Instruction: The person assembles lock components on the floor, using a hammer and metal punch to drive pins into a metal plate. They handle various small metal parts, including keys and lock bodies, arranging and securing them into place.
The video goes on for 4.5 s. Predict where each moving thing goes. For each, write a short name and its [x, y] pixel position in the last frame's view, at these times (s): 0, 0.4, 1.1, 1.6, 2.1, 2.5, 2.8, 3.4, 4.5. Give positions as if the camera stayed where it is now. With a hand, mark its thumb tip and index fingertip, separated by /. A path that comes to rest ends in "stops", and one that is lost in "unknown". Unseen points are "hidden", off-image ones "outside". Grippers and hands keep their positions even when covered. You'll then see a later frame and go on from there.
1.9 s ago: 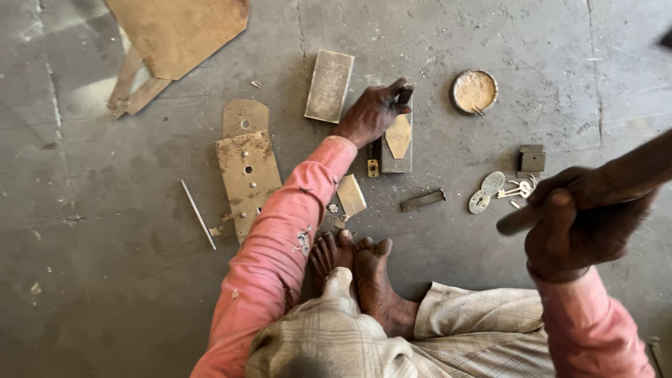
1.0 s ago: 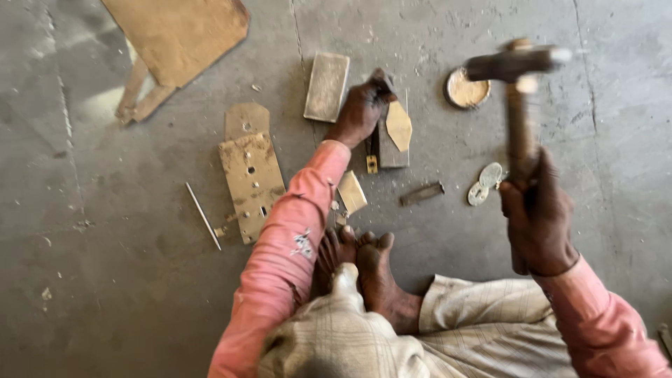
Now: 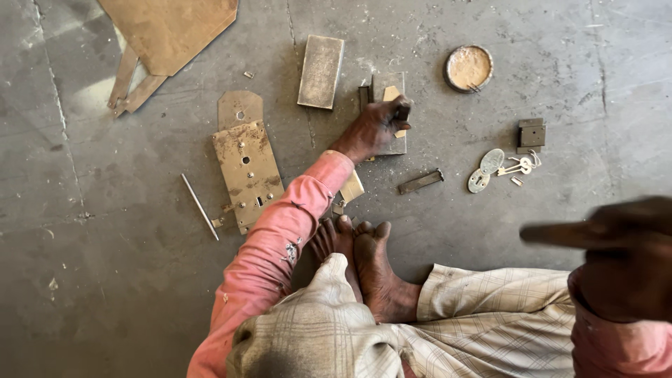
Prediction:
ball-peen hammer with wooden handle: [620, 236] [489, 199] [449, 266] [447, 271] [451, 270] [512, 198] [597, 247] [594, 215] [590, 158]
dark pointed punch: [401, 113] [362, 108] [309, 124] stops
thick steel punch with flared head: [421, 182] [421, 182] [433, 176] [410, 87] [417, 96] [416, 101] [413, 110] [412, 104] [409, 92]
left hand: [411, 123]/[411, 102] [378, 105]/[376, 105] [421, 177]/[424, 173] [407, 94]/[423, 82] [410, 100]/[419, 92] [411, 106]/[416, 99] [410, 105]/[421, 104] [398, 104]/[418, 86] [405, 104]/[404, 86]
right hand: [576, 217]/[608, 180] [481, 233]/[497, 206] [444, 280]/[442, 277] [441, 282]/[437, 278] [448, 290]/[441, 285] [494, 257]/[500, 236] [529, 223]/[546, 211] [542, 201]/[558, 192] [510, 173]/[517, 169]

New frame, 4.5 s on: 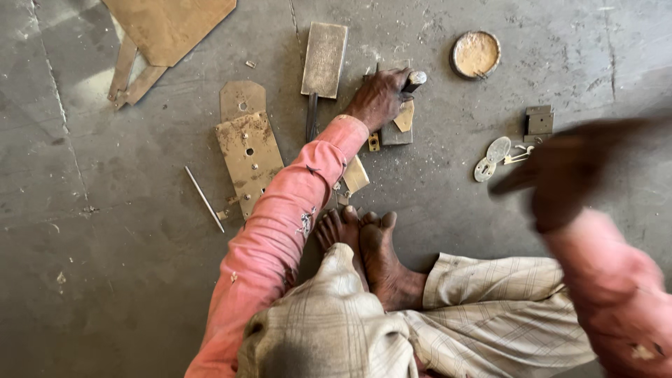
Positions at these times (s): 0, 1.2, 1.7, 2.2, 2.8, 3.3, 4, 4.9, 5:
ball-peen hammer with wooden handle: [598, 147] [627, 183] [607, 166] [543, 96] [615, 196] [500, 113] [521, 128] [463, 130] [474, 98]
thick steel punch with flared head: [413, 82] [405, 83] [404, 86] [393, 82] [390, 79] [396, 82] [388, 75] [393, 98] [398, 86]
left hand: [408, 95]/[407, 76] [408, 93]/[405, 85] [404, 97]/[403, 86] [400, 84]/[400, 73] [398, 87]/[389, 84] [405, 90]/[400, 76] [401, 84]/[396, 68] [401, 89]/[395, 90] [405, 96]/[403, 90]
right hand: [516, 163]/[523, 159] [549, 171]/[565, 161] [547, 178]/[562, 167] [512, 164]/[526, 153] [558, 174]/[579, 159] [493, 171]/[510, 157] [502, 189]/[520, 193] [475, 171]/[491, 156] [458, 155]/[477, 140]

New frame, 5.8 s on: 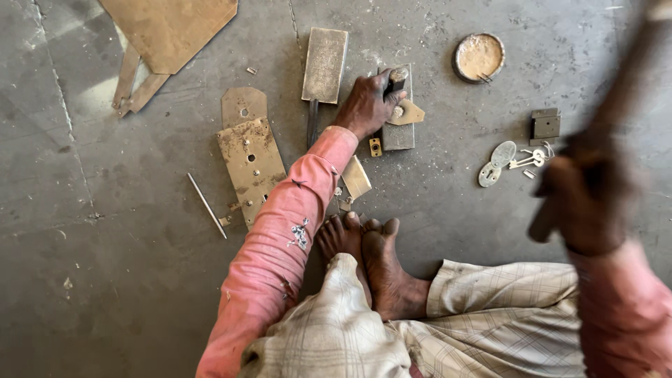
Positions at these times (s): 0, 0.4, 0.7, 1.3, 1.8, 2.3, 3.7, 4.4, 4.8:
ball-peen hammer with wooden handle: [620, 100] [595, 182] [502, 118] [635, 184] [475, 135] [557, 128] [619, 188] [551, 138] [616, 136]
thick steel punch with flared head: [396, 82] [397, 88] [402, 85] [390, 83] [391, 100] [385, 77] [393, 80] [378, 77] [381, 82]
left hand: [405, 93]/[396, 85] [402, 93]/[396, 90] [406, 99]/[405, 91] [400, 94]/[391, 78] [399, 96]/[390, 86] [398, 87]/[389, 81] [402, 83]/[392, 85] [392, 94]/[384, 73] [388, 93]/[388, 71]
right hand: [552, 164]/[568, 160] [491, 177]/[504, 166] [489, 178]/[502, 172] [578, 190]/[601, 177] [486, 176]/[501, 163] [523, 194]/[542, 198] [500, 172]/[516, 161] [513, 198]/[528, 195] [548, 191]/[569, 187]

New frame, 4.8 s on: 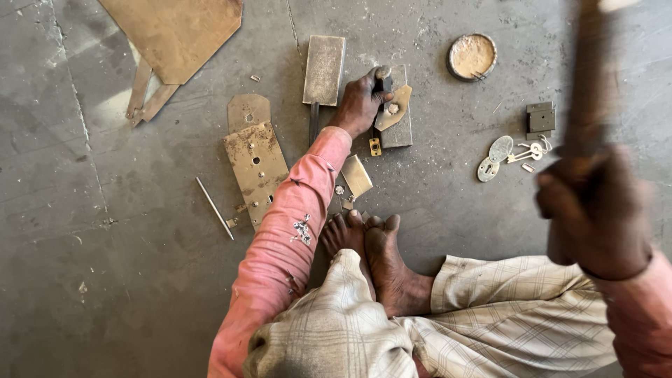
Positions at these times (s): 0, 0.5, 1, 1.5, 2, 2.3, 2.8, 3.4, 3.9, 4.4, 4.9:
ball-peen hammer with wooden handle: [586, 105] [466, 121] [571, 154] [484, 209] [474, 223] [474, 223] [474, 223] [583, 173] [669, 125] outside outside
thick steel punch with flared head: [382, 80] [389, 89] [384, 84] [372, 102] [390, 111] [362, 77] [408, 86] [418, 97] [413, 93] stops
small tapered brass plate: [393, 108] [393, 108] [393, 108] [398, 105] [417, 128] [407, 135] [414, 113] stops
left hand: [390, 90]/[389, 69] [396, 91]/[396, 72] [401, 97]/[389, 79] [388, 108]/[378, 103] [391, 125]/[380, 110] [368, 60]/[369, 61] [411, 96]/[418, 80] [417, 109]/[416, 104] [415, 105]/[416, 101] [407, 105]/[409, 100] [414, 106]/[409, 97]
right hand: [547, 178]/[569, 174] [480, 170]/[496, 161] [511, 165]/[525, 154] [472, 244]/[471, 237] [415, 114]/[427, 106] [404, 115]/[405, 116] [413, 121]/[417, 117] [523, 220]/[533, 209] [541, 170]/[564, 161] [500, 175]/[519, 162] [552, 173]/[579, 162]

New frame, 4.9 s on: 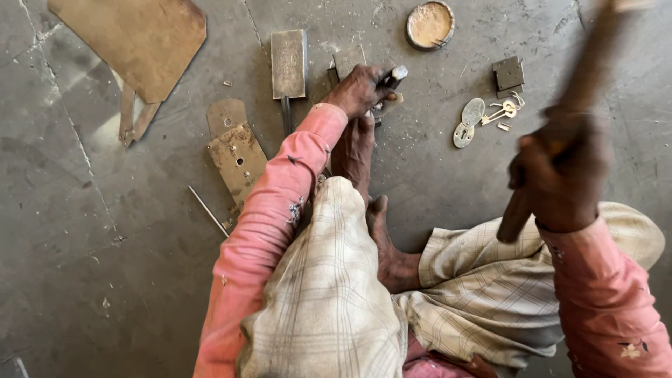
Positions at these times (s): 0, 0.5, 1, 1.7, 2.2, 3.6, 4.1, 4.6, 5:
ball-peen hammer with wooden handle: [581, 84] [569, 164] [506, 102] [528, 90] [585, 147] [520, 140] [474, 127] [476, 117] [495, 145]
thick steel punch with flared head: [392, 79] [393, 73] [395, 77] [399, 74] [403, 74] [417, 70] [411, 126] [448, 147] [480, 165]
left hand: [394, 92]/[387, 84] [399, 88]/[393, 75] [398, 96]/[394, 83] [400, 91]/[403, 89] [398, 84]/[399, 77] [408, 91]/[402, 84] [422, 107]/[426, 95] [223, 152]/[193, 127] outside/[168, 372]
right hand: [526, 138]/[551, 123] [648, 157]/[615, 158] [489, 153]/[500, 133] [499, 139]/[512, 123] [583, 134]/[586, 133] [477, 151]/[481, 141] [449, 148]/[456, 129] [471, 124]/[488, 109] [468, 239]/[471, 216]

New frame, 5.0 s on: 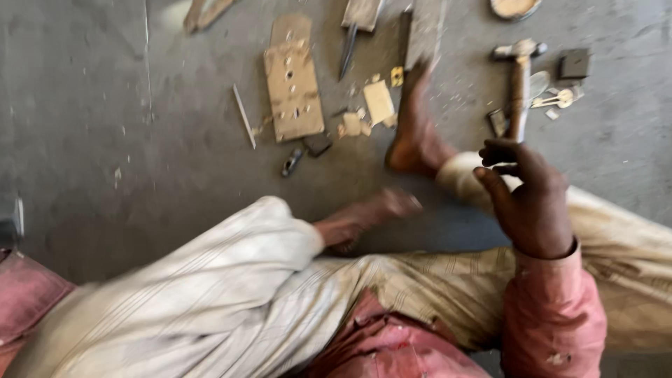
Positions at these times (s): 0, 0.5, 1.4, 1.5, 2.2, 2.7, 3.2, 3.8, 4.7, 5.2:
ball-peen hammer with wooden handle: [520, 100] [520, 100] [520, 100] [520, 100] [520, 100] [563, 108] [542, 28] [463, 5] [462, 26] [457, 9]
small tapered brass plate: hidden hidden [400, 122] [401, 115] [400, 121] [357, 92] [439, 32] [440, 29] [436, 28] [439, 20]
shiny grey boxy object: [9, 220] [330, 147] hidden hidden hidden hidden hidden hidden hidden hidden
left hand: [168, 244]/[161, 238] [308, 145]/[331, 153] [415, 110]/[426, 115] [413, 112]/[424, 118] [399, 106]/[411, 112] [346, 85]/[351, 84] [428, 35]/[426, 39] [430, 37]/[427, 39] [429, 32]/[424, 35] [429, 41]/[425, 45]
right hand: [483, 167]/[494, 143] [450, 147]/[445, 150] [401, 137]/[412, 130] [402, 132]/[407, 127] [421, 132]/[424, 139] [558, 145]/[590, 145] [541, 95]/[574, 68] [494, 90]/[499, 43] [491, 101]/[495, 57] [488, 96]/[490, 51]

